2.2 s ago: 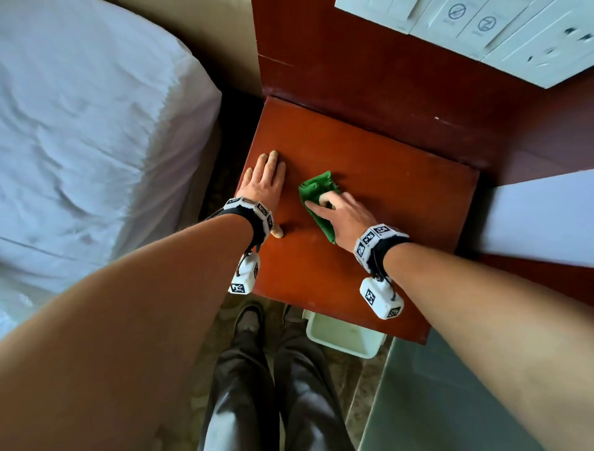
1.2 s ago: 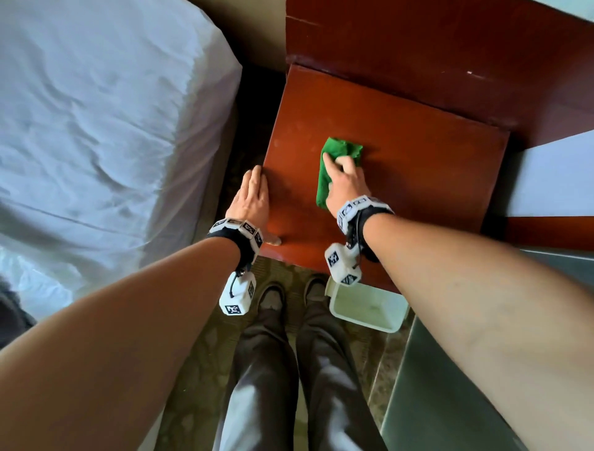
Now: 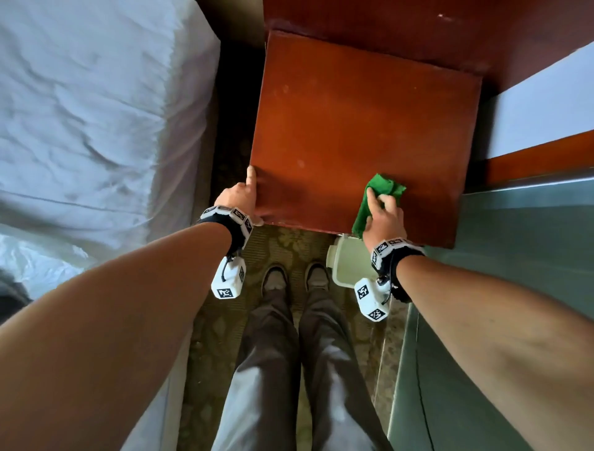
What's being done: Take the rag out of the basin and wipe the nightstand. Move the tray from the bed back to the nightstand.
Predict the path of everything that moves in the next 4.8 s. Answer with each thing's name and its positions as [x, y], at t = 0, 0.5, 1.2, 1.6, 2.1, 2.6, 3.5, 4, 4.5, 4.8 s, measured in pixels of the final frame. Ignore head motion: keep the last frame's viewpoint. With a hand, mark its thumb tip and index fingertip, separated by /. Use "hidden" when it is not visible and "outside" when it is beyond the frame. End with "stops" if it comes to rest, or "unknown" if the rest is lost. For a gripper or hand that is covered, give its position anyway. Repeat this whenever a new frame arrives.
green rag: [376, 196] [282, 199] [252, 186] [236, 192] [123, 201] outside outside [3, 287] outside outside
round metal tray with glasses, ashtray and card stand: [7, 302] [7, 302] [7, 302] [7, 302] [7, 302] [7, 302] [7, 302] [10, 324] outside outside
left hand: [261, 224]/[247, 166] [256, 222]/[248, 165] [246, 196]/[242, 168] [225, 191]/[222, 164] [100, 198]/[96, 169] outside outside outside outside outside
right hand: [375, 221]/[371, 190] [282, 217]/[275, 191] [249, 200]/[239, 182] [246, 203]/[237, 172] [110, 203]/[107, 190] outside outside outside outside outside

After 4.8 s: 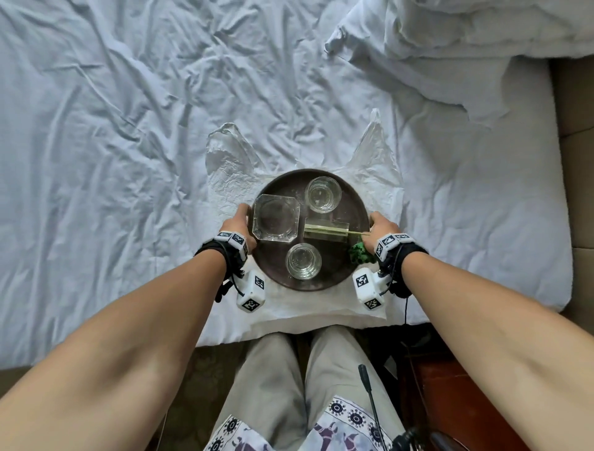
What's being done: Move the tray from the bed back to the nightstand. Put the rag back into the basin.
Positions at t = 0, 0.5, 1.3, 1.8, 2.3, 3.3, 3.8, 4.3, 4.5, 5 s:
green rag: [359, 252] [442, 294] outside outside outside outside outside outside outside outside
round metal tray with glasses, ashtray and card stand: [310, 230] [376, 245] outside outside outside outside stops
left hand: [252, 244]/[253, 220] [290, 247]/[302, 207] [552, 436]/[584, 403] outside outside/[567, 446] [516, 409]/[528, 398] [522, 438]/[538, 420] outside outside outside
right hand: [368, 237]/[367, 228] [457, 274]/[461, 266] outside outside outside outside outside outside outside outside

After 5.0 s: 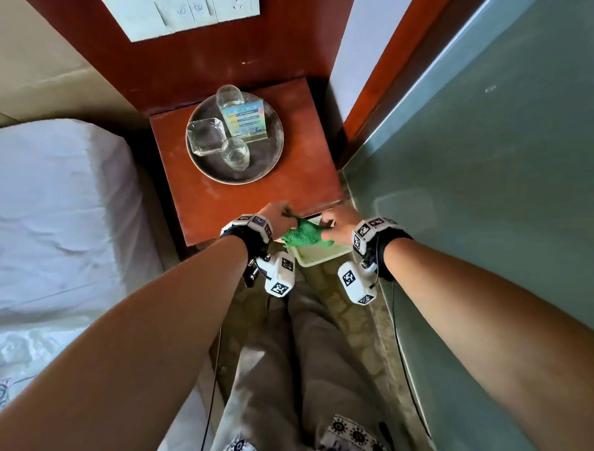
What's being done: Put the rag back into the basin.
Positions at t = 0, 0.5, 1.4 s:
green rag: [304, 233] [326, 247] [321, 238]
left hand: [296, 223]/[292, 218] [309, 241]/[305, 237] [315, 241]/[308, 238]
right hand: [321, 237]/[319, 230] [343, 245]/[344, 234] [328, 239]/[327, 227]

